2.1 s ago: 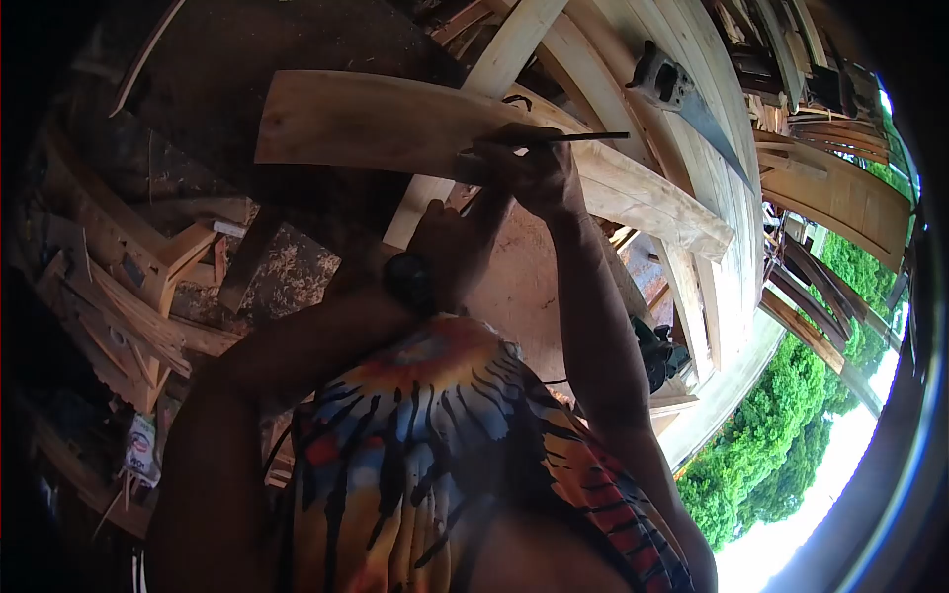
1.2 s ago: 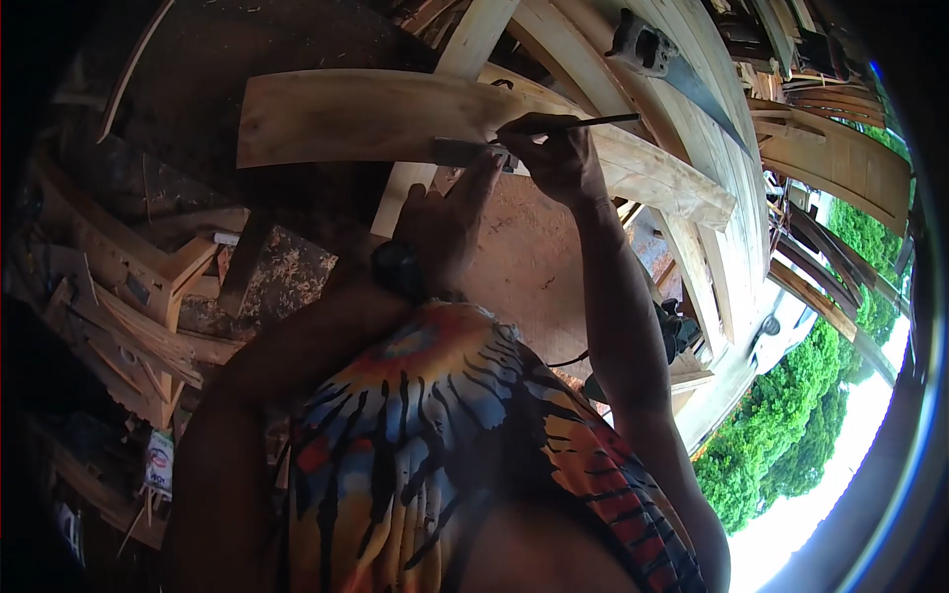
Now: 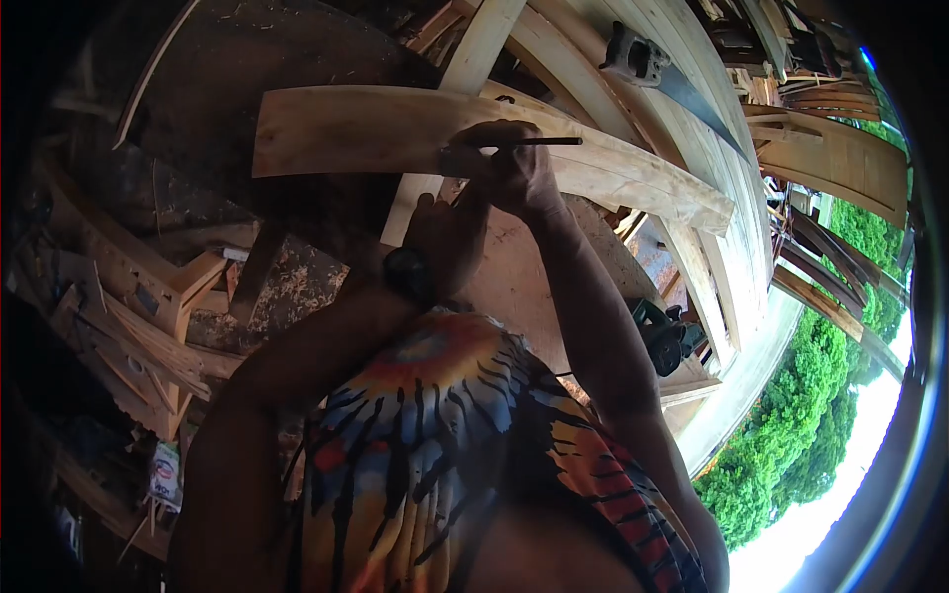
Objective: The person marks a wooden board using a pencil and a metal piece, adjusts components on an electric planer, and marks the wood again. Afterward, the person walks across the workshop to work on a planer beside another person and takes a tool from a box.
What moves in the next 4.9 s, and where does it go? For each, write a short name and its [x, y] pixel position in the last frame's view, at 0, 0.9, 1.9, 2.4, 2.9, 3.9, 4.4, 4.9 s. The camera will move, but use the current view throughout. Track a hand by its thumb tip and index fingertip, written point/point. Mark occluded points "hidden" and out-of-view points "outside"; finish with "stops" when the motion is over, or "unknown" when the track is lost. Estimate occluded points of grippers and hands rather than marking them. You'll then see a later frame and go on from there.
dark pencil: [522, 142] [597, 165] [533, 142] [528, 145] [529, 146] [646, 280] [578, 332] [582, 349]
flat metal planer blade: [461, 165] [477, 166] [467, 163] [465, 163] [464, 164] [479, 165] [490, 165] [501, 196]
left hand: [468, 232]/[483, 183] [467, 235]/[493, 167] [472, 228]/[488, 181] [473, 229]/[487, 178] [477, 230]/[485, 181] [473, 214]/[499, 167] [477, 182]/[481, 170] [502, 199]/[498, 195]
right hand: [458, 158]/[459, 151] [537, 160]/[535, 154] [465, 154]/[464, 143] [455, 157]/[459, 145] [457, 159]/[457, 148] [610, 256]/[609, 249] [559, 326]/[555, 319] [569, 344]/[560, 344]

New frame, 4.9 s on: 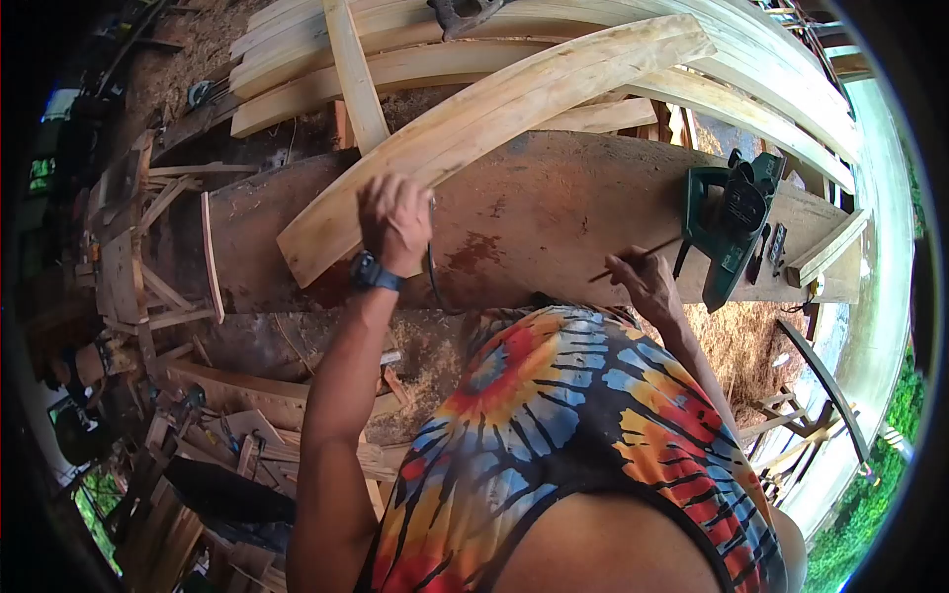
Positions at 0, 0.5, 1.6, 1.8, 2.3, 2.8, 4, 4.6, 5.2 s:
dark pencil: [635, 259] [623, 231] [648, 244] [628, 249] [616, 246] [616, 246] hidden hidden hidden
flat metal planer blade: [456, 187] [485, 200] [485, 210] [485, 210] [485, 210] [485, 210] hidden hidden hidden
left hand: [429, 191]/[422, 191] [479, 213]/[474, 215] [453, 218]/[431, 204] [451, 218]/[432, 202] [549, 224]/[543, 197] [635, 224]/[637, 197] [766, 237]/[754, 196] [767, 218]/[751, 181] [768, 219]/[748, 179]
right hand: [611, 262]/[613, 269] [617, 246]/[624, 251] [624, 252]/[627, 249] [615, 258]/[617, 266] [625, 278]/[632, 286] [774, 289]/[764, 285] [741, 265]/[747, 250] [743, 259]/[753, 252] [741, 253]/[748, 249]

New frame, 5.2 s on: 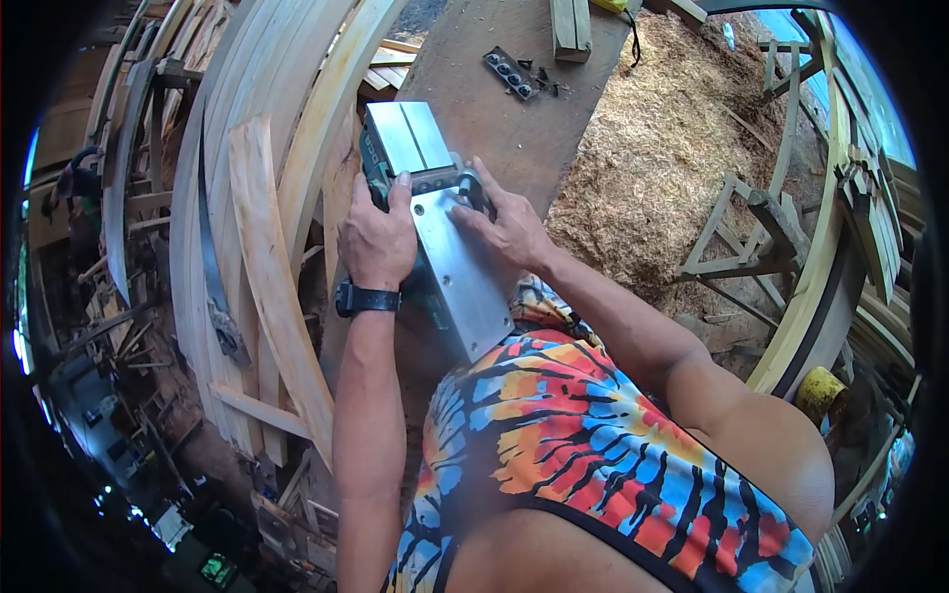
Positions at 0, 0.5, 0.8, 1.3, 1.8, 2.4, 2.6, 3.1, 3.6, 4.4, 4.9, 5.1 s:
green electric planer: [436, 227] [438, 226] [436, 227] [436, 230] [436, 230] [433, 228] [436, 229] [442, 231] [439, 226] [449, 232] [444, 214] [437, 208]
small dark socket wrench: [474, 194] [478, 185] [480, 176] [474, 176] [466, 179] [474, 181] [476, 172] [472, 170] [465, 182] [472, 180] hidden hidden
left hand: [405, 176]/[364, 178] [405, 171]/[370, 180] [404, 167]/[369, 183] [407, 171]/[372, 183] [408, 172]/[371, 184] [406, 171]/[365, 182] [404, 178]/[362, 170] [447, 176]/[454, 152] [443, 176]/[447, 163] [448, 159]/[442, 136] [457, 127]/[446, 117] [454, 117]/[444, 106]
right hand: [459, 213]/[482, 161] [471, 201]/[479, 165] [489, 193]/[484, 162] [471, 204]/[475, 178] [442, 199]/[451, 196] [488, 209]/[472, 151] [496, 194]/[470, 152] [495, 189]/[471, 164] [477, 206]/[478, 203] [468, 189]/[474, 177] [501, 144]/[512, 133] [491, 147]/[497, 129]

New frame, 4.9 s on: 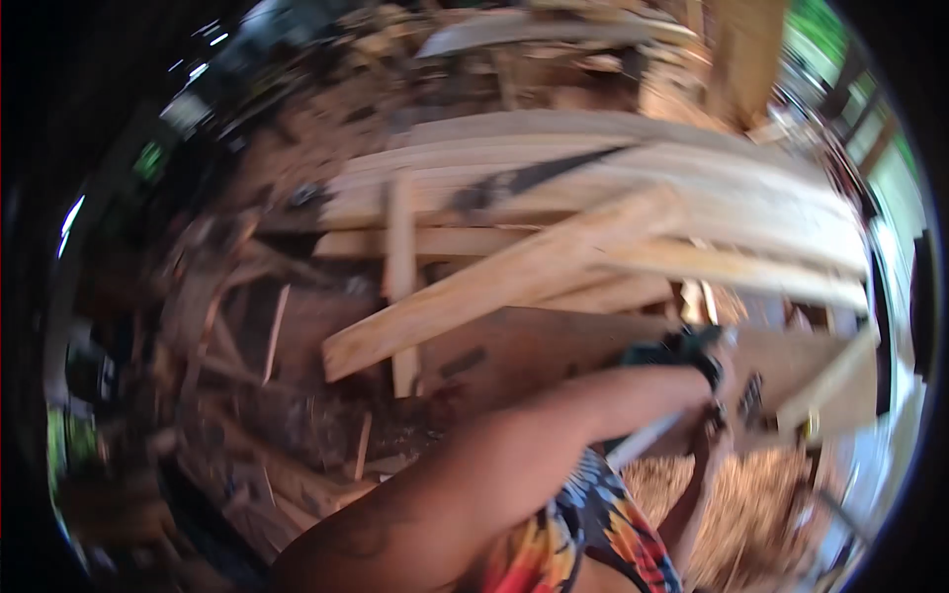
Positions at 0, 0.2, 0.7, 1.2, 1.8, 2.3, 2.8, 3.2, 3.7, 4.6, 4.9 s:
green electric planer: [655, 388] [660, 382] [670, 370] [670, 371] [665, 377] [657, 400] [667, 397] stops
small dark socket wrench: hidden hidden hidden hidden hidden [720, 407] [727, 410] [715, 424] [727, 415] [715, 429] [719, 425]
left hand: [720, 379]/[720, 367] [728, 376]/[728, 365] [724, 376]/[725, 366] [717, 384]/[719, 373] [707, 389]/[706, 384] [703, 384]/[699, 377] [700, 370]/[705, 364] stops
right hand: [710, 409]/[713, 411] [713, 405]/[722, 403] [687, 378]/[693, 376] [687, 383]/[692, 383] [698, 391]/[699, 395] [700, 390]/[702, 389] [702, 387]/[701, 386] [697, 387]/[696, 385] [701, 392]/[699, 389] [697, 379]/[697, 378] [699, 383]/[699, 376]

